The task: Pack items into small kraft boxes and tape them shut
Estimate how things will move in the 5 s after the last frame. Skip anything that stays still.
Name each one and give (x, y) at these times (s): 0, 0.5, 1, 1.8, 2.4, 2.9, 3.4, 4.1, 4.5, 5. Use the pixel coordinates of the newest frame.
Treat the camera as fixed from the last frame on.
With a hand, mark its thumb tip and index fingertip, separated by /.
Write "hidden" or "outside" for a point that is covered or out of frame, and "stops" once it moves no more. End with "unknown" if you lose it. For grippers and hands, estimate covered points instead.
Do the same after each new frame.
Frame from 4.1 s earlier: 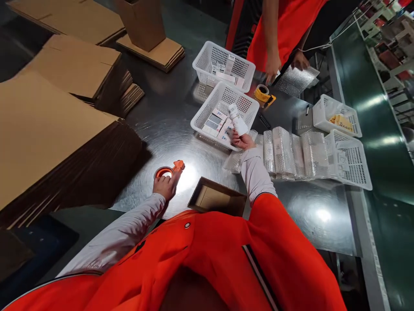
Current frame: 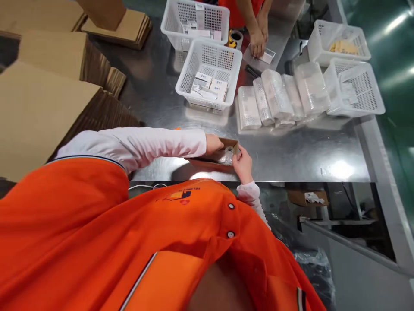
small kraft box: (217, 154) (215, 152) (213, 149) (211, 153) (216, 154) (214, 156) (212, 156) (207, 155) (204, 157) (212, 158)
orange tape dispenser: hidden (165, 141) (165, 141) (165, 141) (165, 141) (165, 141) (168, 138) (257, 135) (242, 141) (221, 149)
bubble-wrapped packet: (224, 156) hidden hidden (214, 156) hidden hidden hidden hidden hidden hidden
right hand: (235, 156)/(235, 146) (235, 155)/(235, 147) (237, 155)/(236, 150) (214, 163)/(225, 158) (222, 150)/(231, 145) (191, 167)/(197, 147) (189, 170)/(190, 155) (176, 171)/(182, 152) (182, 167)/(182, 151) (228, 137)/(228, 139)

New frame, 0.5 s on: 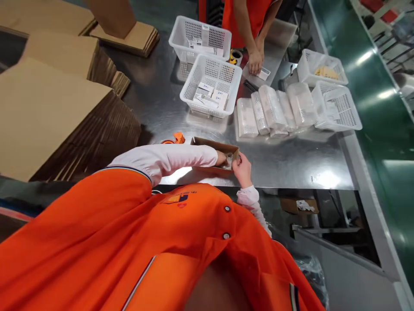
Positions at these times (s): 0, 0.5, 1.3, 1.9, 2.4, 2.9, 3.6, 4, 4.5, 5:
small kraft box: (215, 156) (214, 153) (212, 157) (216, 158) (214, 160) (212, 160) (207, 160) (203, 161) (212, 162) (212, 162)
orange tape dispenser: (173, 140) (173, 140) (173, 140) (173, 140) (173, 140) (171, 140) (257, 141) (244, 145) (226, 152) (171, 172)
right hand: (235, 160)/(235, 152) (236, 160)/(236, 155) (214, 167)/(225, 163) (222, 155)/(230, 150) (191, 170)/(198, 151) (189, 173)/(190, 158) (177, 173)/(183, 155) (183, 170)/(183, 154) (228, 142)/(228, 145) (220, 141)/(222, 151)

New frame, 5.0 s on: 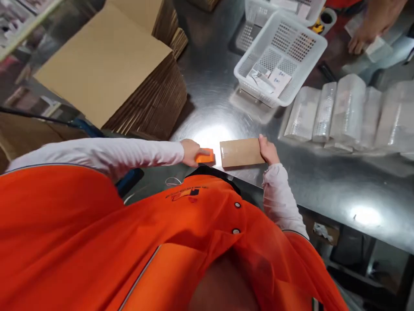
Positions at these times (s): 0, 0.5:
left hand: (194, 166)/(207, 156) (217, 161)/(220, 149)
right hand: (259, 135)/(257, 146) (260, 147)/(259, 147)

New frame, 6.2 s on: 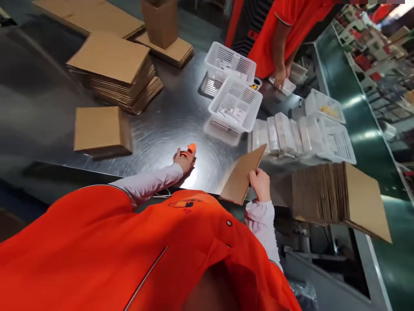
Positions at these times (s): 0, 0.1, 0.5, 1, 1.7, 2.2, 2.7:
orange tape dispenser: (188, 153) (187, 154) (211, 146) (243, 134) (223, 136) (222, 155) (223, 153)
left hand: (193, 165)/(193, 154) (192, 164)/(195, 154) (260, 160)/(251, 157) (238, 152)/(243, 149) (233, 155)/(230, 150) (234, 174)/(229, 164) (227, 164)/(227, 152)
right hand: (252, 173)/(249, 176) (251, 172)/(248, 175) (247, 167)/(247, 165) (217, 198)/(225, 192) (221, 175)/(242, 170) (226, 203)/(228, 188) (214, 182)/(223, 164)

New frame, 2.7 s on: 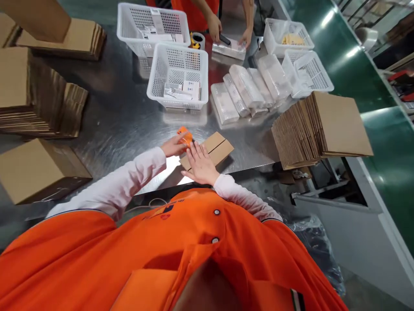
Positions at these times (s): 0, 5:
orange tape dispenser: (184, 137) (189, 173)
small kraft box folded from a flat blank: (209, 154) (250, 130)
left hand: (191, 147)/(189, 134) (195, 174)/(192, 162)
right hand: (181, 171)/(185, 149) (263, 137)/(269, 130)

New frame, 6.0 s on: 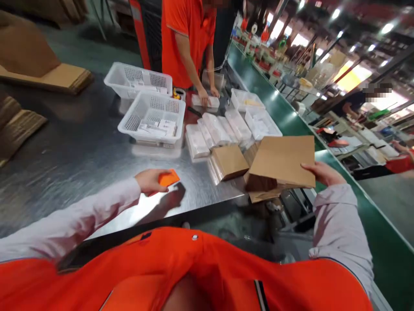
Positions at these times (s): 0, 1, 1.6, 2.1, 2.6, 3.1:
orange tape dispenser: (165, 180) (149, 173) (149, 150) (92, 148) (135, 179) (146, 172)
small kraft box folded from a flat blank: (285, 161) (151, 187) (145, 199) (155, 195) (153, 195) (156, 192)
left hand: (166, 189)/(169, 173) (163, 169)/(163, 169) (145, 171)/(154, 167) (129, 167)/(126, 158) (155, 193)/(157, 183) (147, 188)/(154, 183)
right hand: (300, 158)/(296, 160) (147, 191)/(165, 171) (140, 232)/(149, 224) (141, 214)/(164, 180) (147, 220)/(154, 201) (122, 221)/(126, 191)

